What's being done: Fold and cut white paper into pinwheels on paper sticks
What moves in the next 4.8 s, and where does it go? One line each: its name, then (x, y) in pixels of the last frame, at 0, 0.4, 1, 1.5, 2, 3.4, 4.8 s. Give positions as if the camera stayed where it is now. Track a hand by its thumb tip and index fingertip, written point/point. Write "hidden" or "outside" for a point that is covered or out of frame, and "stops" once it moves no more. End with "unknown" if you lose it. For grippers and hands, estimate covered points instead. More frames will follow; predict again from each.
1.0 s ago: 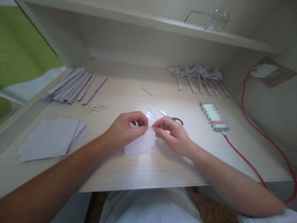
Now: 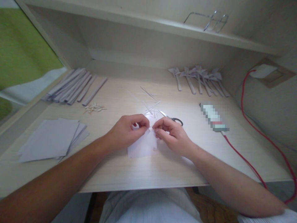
white paper pinwheel: (143, 142) (142, 144) (146, 140) (146, 140) (143, 140) (143, 132) (142, 131)
left hand: (145, 128)/(148, 131) (146, 129)/(150, 131) (146, 129)/(148, 129) (146, 129)/(149, 130) (146, 130)/(149, 131) (134, 118)/(135, 115) (139, 121)/(141, 115)
right hand: (157, 130)/(154, 130) (157, 130)/(154, 130) (157, 128)/(156, 128) (155, 130)/(154, 130) (155, 132)/(153, 131) (155, 127)/(157, 127) (159, 134)/(155, 137)

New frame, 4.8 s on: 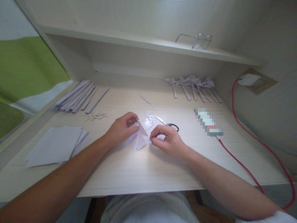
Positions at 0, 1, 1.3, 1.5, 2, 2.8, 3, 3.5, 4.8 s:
white paper pinwheel: (140, 136) (140, 137) (140, 137) (142, 132) (143, 132) (147, 132) (147, 133) (146, 136) (146, 137)
small cotton swab stick: (148, 138) (146, 135) (146, 134) (150, 130) (148, 129) (149, 131) stops
left hand: (137, 127)/(139, 121) (139, 124)/(137, 124) (140, 124)/(137, 121) (140, 121)/(139, 117) (140, 124)/(142, 125) (142, 129)/(146, 129) (142, 130)/(146, 130) (141, 132)/(145, 132) (140, 132)/(145, 133)
right hand: (155, 139)/(152, 141) (152, 139)/(151, 139) (152, 138)/(151, 138) (153, 133)/(155, 133) (155, 133)/(154, 133) (156, 134)/(153, 134) (156, 134)/(153, 135) (155, 133)/(151, 133) (154, 135)/(151, 135)

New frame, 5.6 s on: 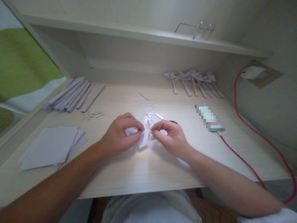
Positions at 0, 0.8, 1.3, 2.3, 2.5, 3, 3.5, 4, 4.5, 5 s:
white paper pinwheel: (145, 136) (145, 136) (145, 137) (144, 138) (144, 139) stops

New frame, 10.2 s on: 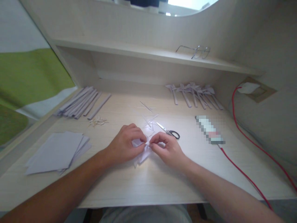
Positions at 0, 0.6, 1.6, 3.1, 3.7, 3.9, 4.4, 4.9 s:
white paper pinwheel: (143, 151) (142, 154) (144, 139) (145, 145) (145, 144) (145, 146) (146, 144) (146, 144)
left hand: (144, 143)/(146, 144) (145, 143)/(147, 144) (136, 124)/(132, 127) (142, 140)/(147, 140) (146, 138)/(147, 140) (146, 138)/(148, 138) (143, 139)/(147, 141) (142, 139)/(148, 140)
right hand: (152, 145)/(150, 145) (149, 146)/(147, 142) (153, 140)/(152, 139) (153, 142)/(151, 142) (154, 142)/(153, 141) (154, 142)/(153, 141) (155, 143)/(152, 143) (155, 143)/(151, 144)

